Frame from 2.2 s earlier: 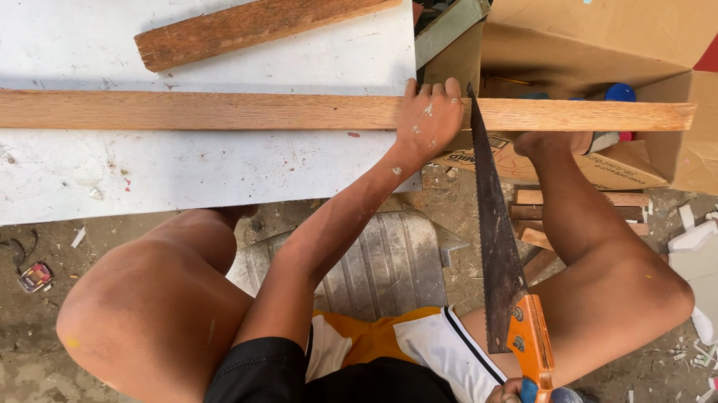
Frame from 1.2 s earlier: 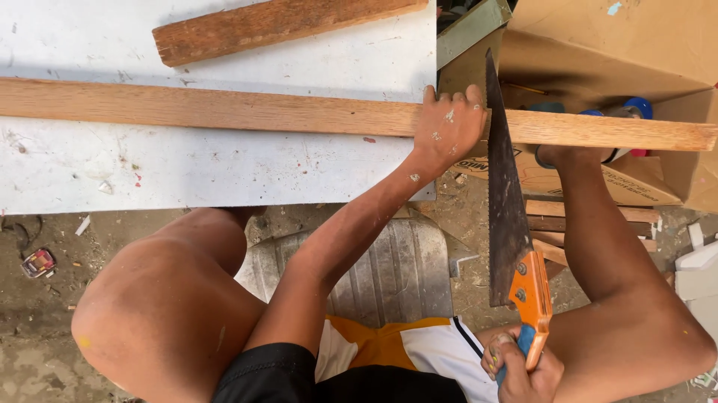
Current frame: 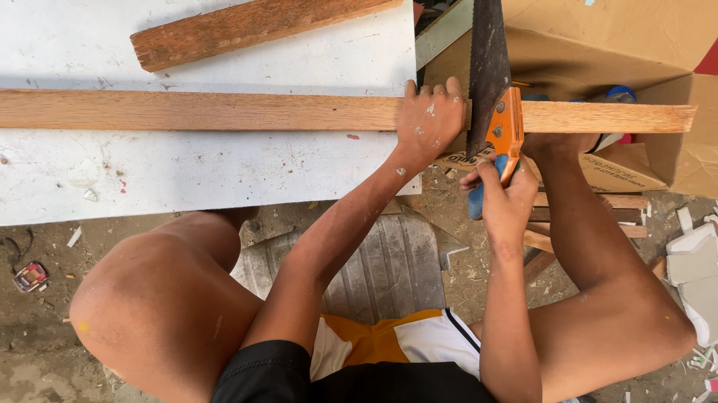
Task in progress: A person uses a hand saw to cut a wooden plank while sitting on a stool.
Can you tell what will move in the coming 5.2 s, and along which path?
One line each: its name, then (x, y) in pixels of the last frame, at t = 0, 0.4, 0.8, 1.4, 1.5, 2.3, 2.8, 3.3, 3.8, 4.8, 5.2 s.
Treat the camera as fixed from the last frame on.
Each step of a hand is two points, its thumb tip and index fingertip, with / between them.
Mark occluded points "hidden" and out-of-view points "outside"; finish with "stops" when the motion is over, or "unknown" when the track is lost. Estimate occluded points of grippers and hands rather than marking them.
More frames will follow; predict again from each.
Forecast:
hand saw with orange and blue handle: (491, 84) (489, 86) (491, 244) (492, 77) (491, 82) (492, 92) (486, 255) (488, 90) (488, 217) (490, 241) (489, 92)
right hand: (481, 160)/(481, 162) (478, 168)/(478, 169) (490, 334)/(495, 354) (487, 157)/(489, 153) (486, 158)/(488, 155) (487, 174)/(486, 176) (491, 337)/(492, 340) (483, 170)/(481, 171) (488, 301)/(492, 316) (493, 336)/(498, 348) (491, 169)/(491, 174)

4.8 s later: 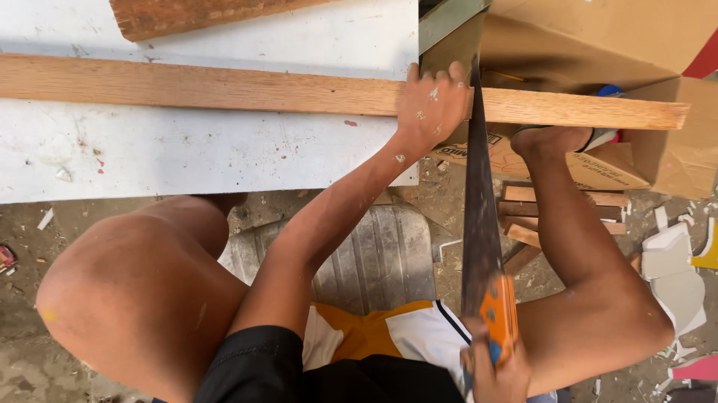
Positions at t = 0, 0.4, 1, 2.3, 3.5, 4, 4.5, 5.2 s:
hand saw with orange and blue handle: (482, 235) (491, 83) (483, 200) (486, 117) (479, 171) (490, 95) (488, 110) (489, 74)
right hand: (482, 329)/(486, 342) (488, 162)/(488, 168) (484, 285)/(484, 299) (474, 203)/(469, 205) (478, 266)/(476, 271) (479, 178)/(476, 183) (480, 193)/(476, 192) (477, 156)/(478, 155)

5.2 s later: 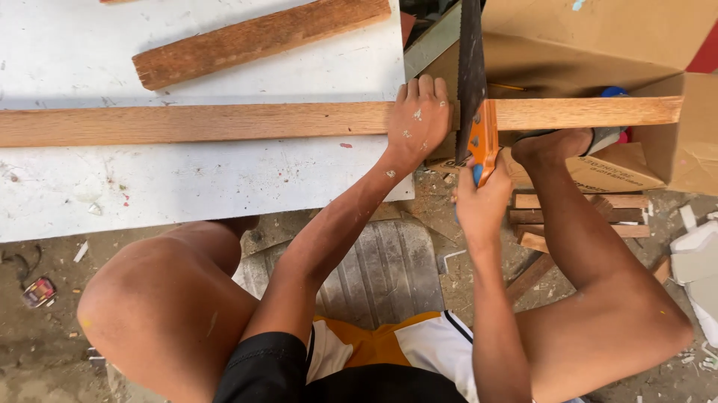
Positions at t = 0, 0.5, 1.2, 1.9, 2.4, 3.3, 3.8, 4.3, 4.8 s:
hand saw with orange and blue handle: (472, 90) (478, 98) (486, 92) (483, 119) (487, 253) (526, 210) (486, 165) (497, 244) (508, 253)
long light wooden plank: (340, 119) (341, 121) (345, 113) (348, 97) stops
left hand: (436, 100)/(436, 100) (447, 100)/(440, 96) (442, 89)/(441, 95) (440, 59)/(442, 65) (444, 51)/(444, 63) (434, 49)/(434, 69) (436, 48)/(433, 70) (437, 46)/(433, 66) (444, 48)/(436, 65)
right hand: (469, 167)/(470, 165) (470, 174)/(472, 174) (474, 167)/(478, 164) (473, 203)/(474, 200) (486, 350)/(488, 346) (512, 317)/(518, 310) (489, 262)/(486, 252) (501, 345)/(500, 337) (562, 357)/(517, 349)

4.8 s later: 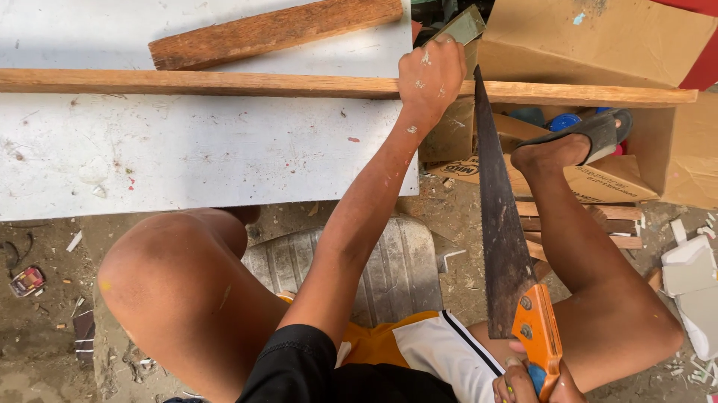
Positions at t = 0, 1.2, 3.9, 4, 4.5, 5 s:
hand saw with orange and blue handle: (506, 249) (526, 274) hidden (528, 275) (515, 264) (488, 80)
long light wooden plank: (352, 86) (356, 93) (356, 87) (352, 91) (347, 100) (350, 102)
left hand: (451, 45)/(442, 62) (455, 56)/(449, 71) (454, 50)/(448, 67) (455, 57)/(444, 72) (452, 81)/(438, 78) (452, 83)/(438, 79)
right hand: (556, 350)/(512, 342) (531, 151)/(560, 141) unknown

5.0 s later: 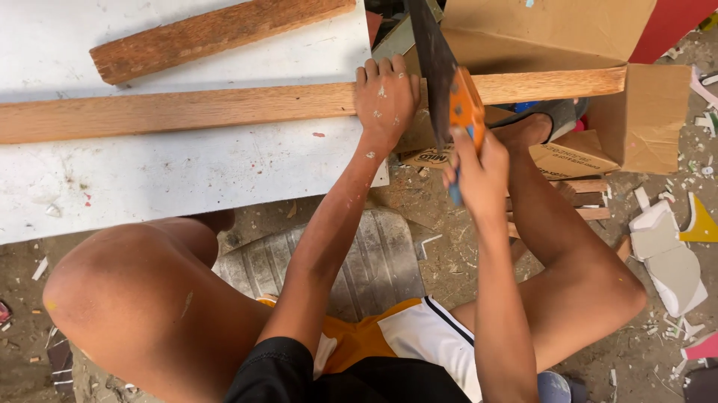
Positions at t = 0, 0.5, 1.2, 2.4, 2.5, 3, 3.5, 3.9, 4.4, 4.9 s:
hand saw with orange and blue handle: (442, 69) (457, 207) (426, 46) (441, 135) (447, 201) (433, 72) (439, 112) (462, 252) (439, 109) (451, 199)
long light wooden plank: (313, 102) (310, 103) (310, 112) stops
left hand: (412, 75)/(397, 72) (410, 74)/(394, 71) (409, 87)/(398, 87) (410, 90)/(397, 92) (411, 90)/(396, 92) (406, 89)/(396, 91) (409, 88)/(399, 88) (405, 88)/(397, 88) (411, 89)/(400, 85) (406, 93)/(396, 95)
right hand: (457, 134)/(452, 144) (476, 292)/(466, 277) (447, 87)/(447, 97) (444, 215)/(437, 229) (456, 290)/(452, 308) (434, 145)/(428, 154) (443, 191)/(438, 202) (483, 336)/(465, 347) (439, 190)/(440, 191) (459, 280)/(461, 298)

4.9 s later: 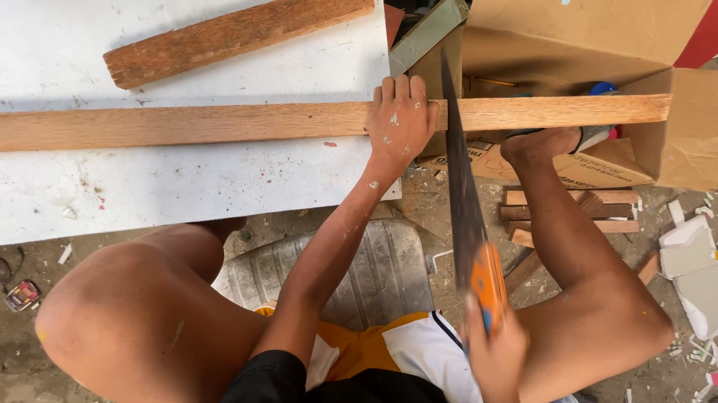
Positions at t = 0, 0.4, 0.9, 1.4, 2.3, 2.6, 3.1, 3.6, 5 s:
hand saw with orange and blue handle: (468, 213) (463, 109) (473, 220) (466, 70) (464, 74) (464, 74) (464, 73) (465, 75) (465, 110)
left hand: (426, 99)/(416, 102) (430, 102)/(419, 96) (428, 100)/(420, 97) (435, 102)/(423, 96) (420, 136)/(420, 100) stops
right hand: (471, 299)/(472, 317) (457, 186)/(456, 192) (479, 290)/(476, 312) (473, 125)/(486, 139) (467, 134)/(483, 66) (464, 130)/(484, 64) (477, 127)/(493, 67) (472, 142)/(493, 74) (464, 193)/(477, 111)

